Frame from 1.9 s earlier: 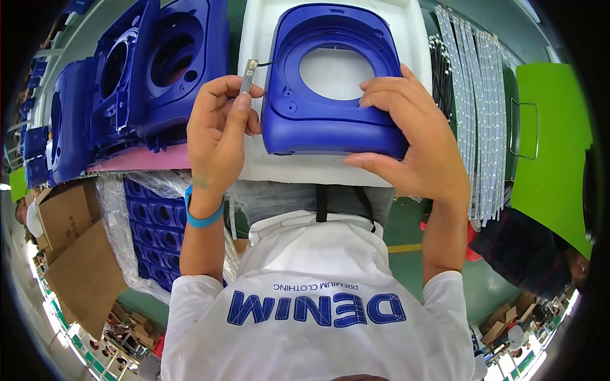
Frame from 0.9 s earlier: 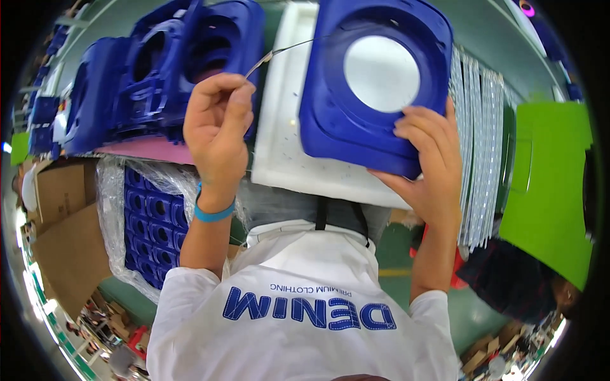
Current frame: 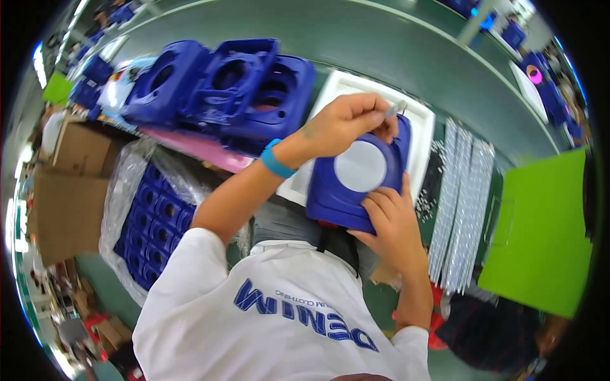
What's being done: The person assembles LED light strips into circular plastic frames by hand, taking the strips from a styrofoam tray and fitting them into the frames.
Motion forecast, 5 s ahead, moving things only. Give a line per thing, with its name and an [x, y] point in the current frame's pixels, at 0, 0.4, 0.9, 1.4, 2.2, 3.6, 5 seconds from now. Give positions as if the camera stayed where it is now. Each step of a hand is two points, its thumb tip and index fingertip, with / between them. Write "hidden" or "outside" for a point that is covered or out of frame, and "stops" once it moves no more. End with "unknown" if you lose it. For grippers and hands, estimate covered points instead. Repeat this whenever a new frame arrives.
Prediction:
blue plastic frame with round opening: [358, 171] [365, 160] [364, 165] [364, 167] [362, 170] [406, 156] [137, 109]
LED strip with black wire: [390, 112] [342, 94] [293, 133] [293, 140] [296, 145] [359, 48] [266, 167]
left hand: [383, 119]/[393, 128] [360, 122]/[348, 87] [361, 129]/[361, 121] [365, 135]/[364, 129] [359, 138]/[360, 132] [371, 55]/[367, 53] [148, 165]/[137, 151]
right hand: [356, 234]/[365, 203] [362, 229]/[373, 199] [358, 230]/[368, 202] [358, 235]/[370, 206] [380, 130]/[392, 106] [439, 115]/[432, 98] [287, 128]/[286, 102]

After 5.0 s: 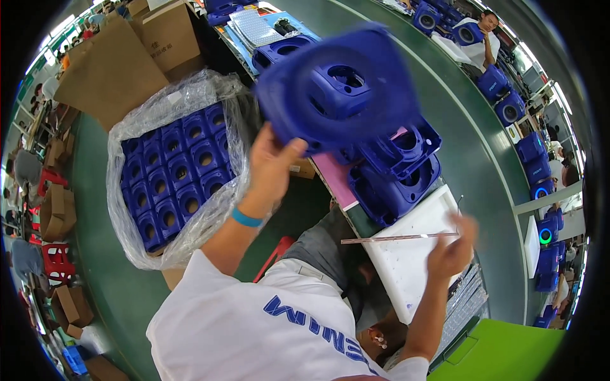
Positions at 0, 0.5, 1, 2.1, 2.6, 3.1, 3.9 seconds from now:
blue plastic frame with round opening: [335, 88] [229, 77] [196, 48] [225, 20] hidden hidden hidden
LED strip with black wire: [405, 237] [406, 242] [425, 246] hidden hidden [399, 257] [403, 272]
left hand: [303, 142]/[293, 115] [221, 105]/[216, 101] [195, 60]/[189, 65] [221, 23]/[215, 31] [195, 111]/[192, 107] [254, 220]/[255, 222] [414, 164]/[412, 137]
right hand: [440, 229]/[453, 216] [379, 248]/[377, 236] [387, 257]/[387, 255] [395, 327]/[404, 322] [388, 261]/[390, 253] [380, 247]/[383, 244] [392, 270]/[395, 265]

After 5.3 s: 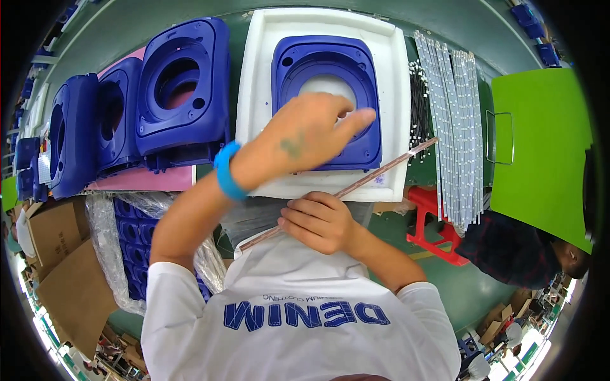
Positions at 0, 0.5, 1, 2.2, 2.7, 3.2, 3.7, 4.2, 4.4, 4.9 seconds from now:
LED strip with black wire: [338, 194] [348, 184] [353, 177] [342, 189] [323, 207] [335, 162] [271, 173] [316, 166] [311, 158] [297, 153]
left hand: [360, 128]/[346, 107] [329, 173]/[333, 126] [372, 146]/[336, 119] [291, 173]/[329, 127] [370, 191]/[391, 133] [367, 158]/[394, 135] [295, 172]/[311, 153] [304, 176]/[317, 148] [298, 171]/[311, 142] [288, 163]/[303, 140]
right hand: [295, 226]/[289, 220] [295, 222]/[289, 215] [291, 224]/[288, 217] [293, 231]/[289, 225] [265, 266]/[266, 257] [251, 261]/[243, 252] [346, 149]/[339, 135] [363, 82]/[351, 70] [351, 68]/[344, 61] [348, 70]/[343, 60]

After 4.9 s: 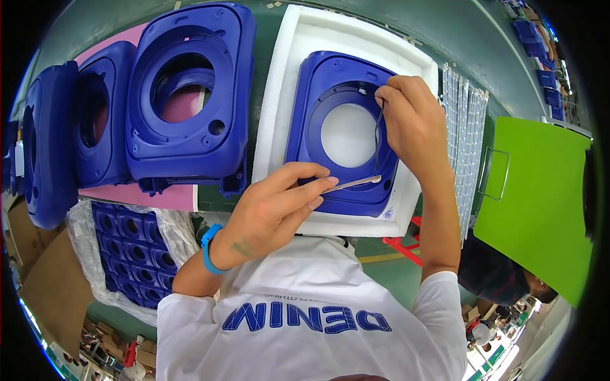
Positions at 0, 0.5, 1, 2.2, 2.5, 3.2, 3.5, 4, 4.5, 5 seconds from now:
LED strip with black wire: [322, 192] [320, 190] [317, 184] [318, 131] [299, 130] [271, 223] [339, 202] [327, 204] [331, 182] [328, 181]
left hand: [311, 202]/[332, 182] [310, 200]/[330, 181] [310, 193]/[328, 176] [346, 108]/[361, 91] [338, 95]/[344, 83] [342, 75]/[340, 73] [344, 77]/[342, 76] [337, 94]/[346, 88] [337, 88]/[346, 88] [349, 89]/[363, 67]
right hand: [384, 105]/[384, 94] [376, 104]/[369, 93] [373, 104]/[369, 97] [411, 13]/[403, 30] [329, 245]/[326, 236] [290, 261]/[282, 254] [395, 232]/[395, 221] [408, 201]/[411, 188] [432, 165]/[432, 143] [424, 157]/[423, 134]

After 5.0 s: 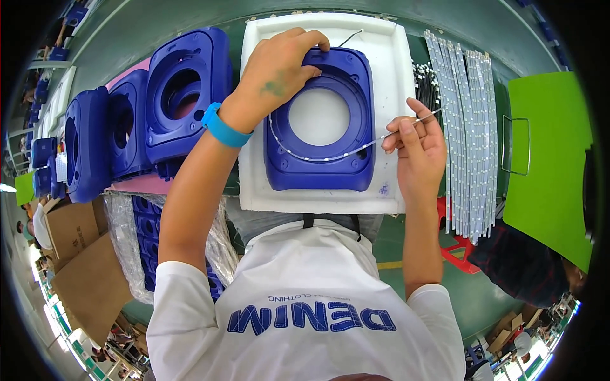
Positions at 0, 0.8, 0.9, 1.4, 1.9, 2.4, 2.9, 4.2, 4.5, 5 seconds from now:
LED strip with black wire: [310, 159] [304, 158] [304, 157] [305, 160] [316, 159] [321, 158] [319, 158] outside outside outside
blue plastic frame with round opening: [318, 117] [318, 117] [318, 117] [318, 117] [318, 117] [318, 117] [320, 116] outside outside outside
left hand: [316, 73]/[322, 50] [301, 174]/[296, 158] [301, 176]/[294, 158] [325, 83]/[326, 69] [335, 81]/[335, 80] [341, 79]/[339, 75] [325, 197]/[319, 165] outside [307, 5]/outside [216, 106]/[192, 93]
right hand: [405, 121]/[406, 101] [367, 107]/[359, 80] [365, 107]/[355, 84] [365, 111]/[359, 94] [368, 114]/[366, 107] [373, 122]/[372, 117] [370, 108]/[366, 90] [367, 144]/[372, 131] [369, 146]/[374, 133] [373, 143]/[376, 132]

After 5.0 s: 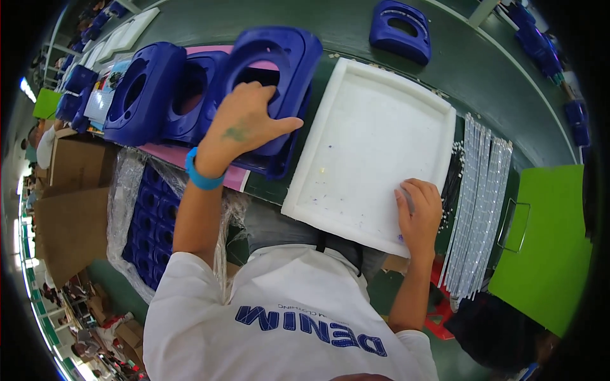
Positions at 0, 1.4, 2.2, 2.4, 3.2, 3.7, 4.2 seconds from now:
blue plastic frame with round opening: [262, 88] [372, 166] [389, 152] [384, 153] [370, 159] stops
white LED strip: hidden hidden hidden hidden [481, 208] [501, 220] [418, 199]
left hand: [292, 119]/[272, 98] [400, 149]/[416, 155] [366, 207]/[386, 165] [359, 215]/[387, 180] [334, 237]/[319, 228] [341, 223]/[365, 200] [352, 156]/[354, 114]
right hand: [402, 195]/[407, 186] [442, 187]/[443, 171] [436, 185]/[437, 168] [435, 185]/[437, 168] [480, 211]/[483, 213] [500, 215]/[499, 216] [423, 217]/[428, 207]

